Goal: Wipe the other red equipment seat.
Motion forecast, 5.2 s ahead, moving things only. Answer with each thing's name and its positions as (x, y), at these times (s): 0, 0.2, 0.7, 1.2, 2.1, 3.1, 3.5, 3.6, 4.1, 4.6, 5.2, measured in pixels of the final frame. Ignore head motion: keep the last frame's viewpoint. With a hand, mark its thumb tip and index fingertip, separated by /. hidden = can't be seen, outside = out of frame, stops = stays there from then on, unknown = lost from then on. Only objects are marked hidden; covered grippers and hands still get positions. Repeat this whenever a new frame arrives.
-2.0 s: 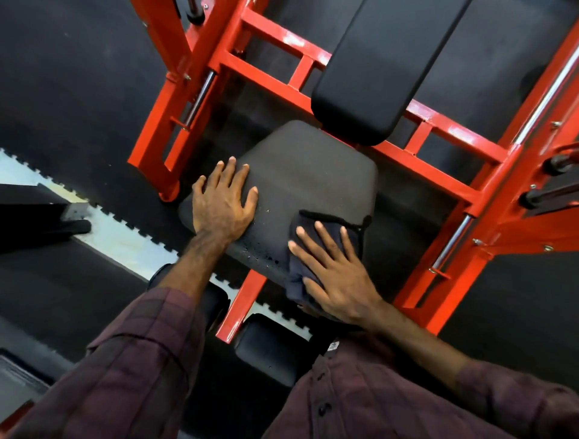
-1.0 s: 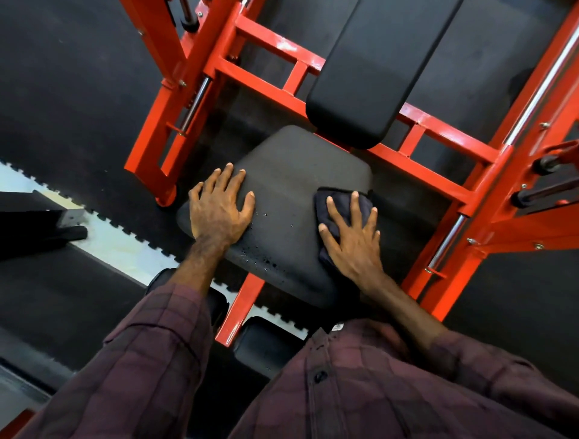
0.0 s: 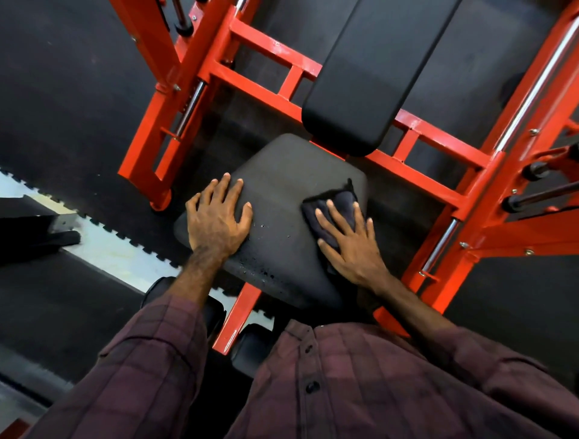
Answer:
dark blue cleaning cloth: (333, 217) (348, 198) (341, 183) (320, 172) (296, 154) (288, 168) (288, 171) (289, 162) (268, 171) (266, 188) (293, 206)
left hand: (244, 204)/(233, 181) (244, 204)/(233, 180) (244, 203)/(233, 181) (243, 202)/(232, 179) (243, 201)/(232, 177) (243, 201)/(231, 178) (244, 205)/(234, 183) (241, 207)/(230, 186) (218, 226)/(203, 204) (220, 227)/(206, 204) (220, 233)/(208, 211)
right hand: (322, 242)/(322, 212) (331, 207)/(340, 184) (316, 190)/(324, 168) (305, 184)/(308, 160) (285, 171)/(286, 148) (278, 178)/(275, 152) (281, 184)/(278, 158) (271, 174)/(273, 149) (246, 188)/(242, 163) (250, 213)/(243, 185) (287, 227)/(281, 198)

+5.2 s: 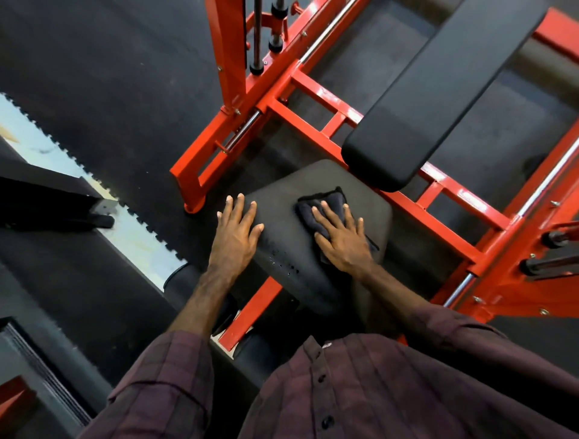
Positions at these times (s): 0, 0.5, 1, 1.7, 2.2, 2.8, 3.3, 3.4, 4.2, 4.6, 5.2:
dark blue cleaning cloth: (326, 215) (335, 224) (317, 222) (278, 213) (242, 211) (242, 242) (251, 252) (240, 241) (254, 260) (269, 274) (316, 318)
left hand: (259, 226)/(252, 206) (259, 226)/(253, 207) (259, 224)/(252, 203) (239, 250)/(227, 230) (313, 294)/(284, 302) (332, 305)/(304, 310) (331, 303)/(302, 310) (330, 303)/(302, 310) (339, 309)/(322, 321) (348, 314)/(331, 328) (357, 332)/(342, 338)
right hand: (317, 232)/(317, 207) (317, 236)/(320, 212) (296, 233)/(299, 208) (267, 230)/(262, 204) (247, 237)/(225, 220) (262, 257)/(246, 262) (268, 263)/(251, 266) (250, 264)/(238, 260) (265, 281)/(257, 274) (287, 296)/(275, 286) (337, 322)/(321, 326)

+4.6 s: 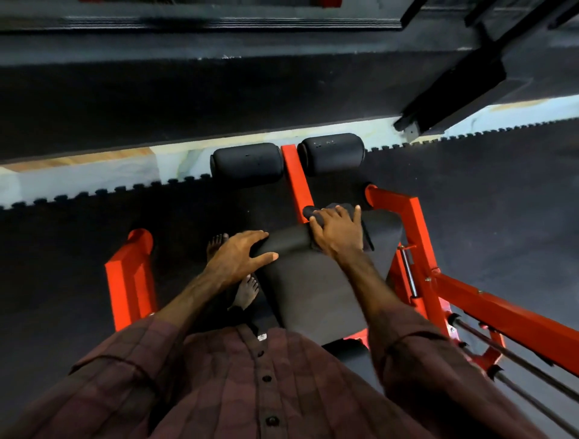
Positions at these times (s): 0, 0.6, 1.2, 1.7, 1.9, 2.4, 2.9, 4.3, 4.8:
dark blue cleaning cloth: (337, 220) (283, 230) (295, 230) (322, 217) (380, 207) (398, 234) (394, 246) (373, 317) (370, 331)
left hand: (277, 258)/(265, 236) (264, 255)/(249, 237) (257, 263)/(245, 241) (274, 235)/(273, 220) (318, 227)/(319, 217) (383, 232)/(392, 215) (390, 234)/(403, 216) (381, 286)/(387, 287) (377, 283)/(384, 288)
right hand: (314, 222)/(318, 217) (273, 244)/(269, 229) (276, 234)/(273, 223) (309, 224)/(311, 215) (390, 216)/(397, 210) (404, 228)/(403, 220) (401, 250)/(397, 241) (379, 319)/(375, 315) (373, 326)/(376, 327)

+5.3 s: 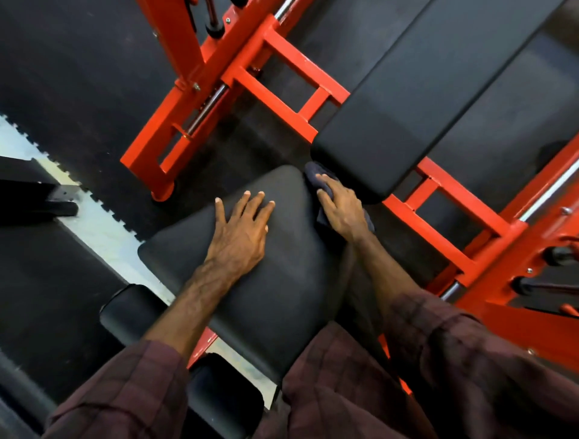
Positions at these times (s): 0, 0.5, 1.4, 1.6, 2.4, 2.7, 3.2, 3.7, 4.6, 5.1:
dark blue cleaning cloth: (326, 188) (360, 242) (351, 301) (322, 379) (278, 411) (222, 432) (264, 364) (203, 339) (174, 302) (162, 287)
left hand: (263, 228)/(268, 202) (265, 292)/(273, 277) (266, 335)/(270, 310) (263, 359)/(265, 328) (237, 382)/(248, 359) (172, 399)/(175, 375) (222, 398)/(218, 380) (265, 379)/(260, 366) (254, 359)/(253, 347) (226, 407)/(227, 390)
right hand: (323, 195)/(323, 180) (357, 241)/(365, 227) (349, 303)/(343, 285) (317, 376)/(332, 345) (310, 382)/(290, 394) outside/(220, 425) (285, 405)/(294, 373) (231, 376)/(235, 341) (197, 324)/(199, 301) (172, 318)/(177, 297)

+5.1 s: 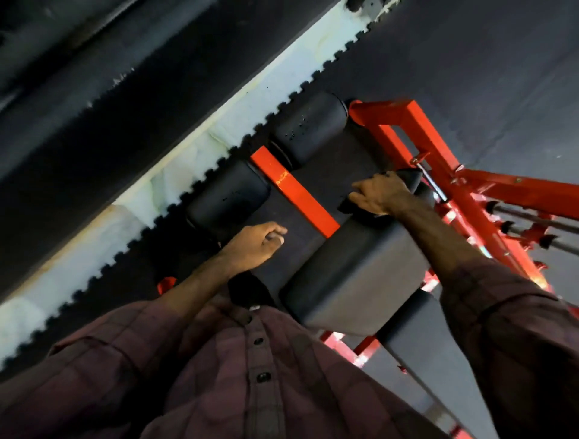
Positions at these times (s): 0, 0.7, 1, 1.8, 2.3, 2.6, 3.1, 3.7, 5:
dark blue cleaning cloth: (385, 192) (243, 228) (246, 199) (230, 217) (228, 220) (254, 192) (258, 191) (253, 193) (242, 203)
left hand: (281, 242)/(285, 238) (186, 207)/(223, 171) (192, 215)/(241, 167) (202, 212)/(246, 171) (192, 219)/(236, 168) (193, 222)/(233, 165) (202, 233)/(242, 179) (197, 229)/(224, 173) (204, 227)/(225, 171)
right hand: (352, 192)/(361, 193) (223, 228)/(244, 216) (233, 189)/(263, 185) (206, 217)/(232, 208) (210, 221)/(236, 212) (243, 191)/(268, 182) (245, 194)/(268, 184) (233, 199)/(256, 188) (225, 204)/(246, 191)

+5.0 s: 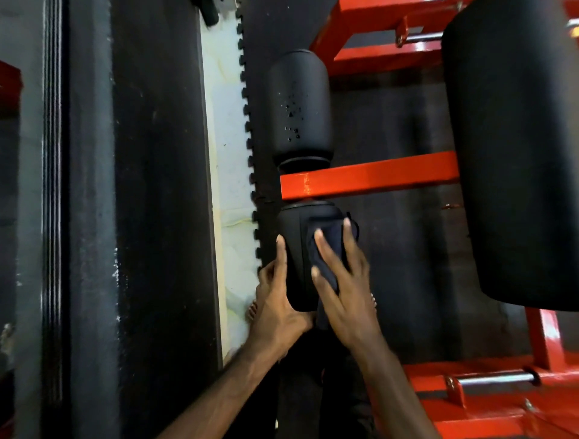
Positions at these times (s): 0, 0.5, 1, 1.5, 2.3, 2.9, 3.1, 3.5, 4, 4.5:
dark blue cleaning cloth: (329, 249) (328, 261) (331, 251) (331, 274) (332, 240) (333, 267) (327, 241) (336, 272) (337, 256) (326, 258)
left hand: (324, 316)/(278, 239) (317, 322)/(275, 235) (319, 319)/(288, 235) (311, 325)/(271, 241) (329, 329)/(278, 248) (317, 316)/(293, 242) (330, 322)/(281, 243) (317, 323)/(273, 237) (334, 315)/(286, 240) (314, 318)/(279, 236)
right hand: (316, 269)/(320, 233) (313, 275)/(314, 239) (316, 271)/(322, 234) (316, 290)/(319, 254) (319, 264)/(325, 228) (317, 294)/(323, 256) (314, 251)/(318, 216) (322, 283)/(326, 248) (326, 277)/(330, 241) (302, 276)/(301, 239)

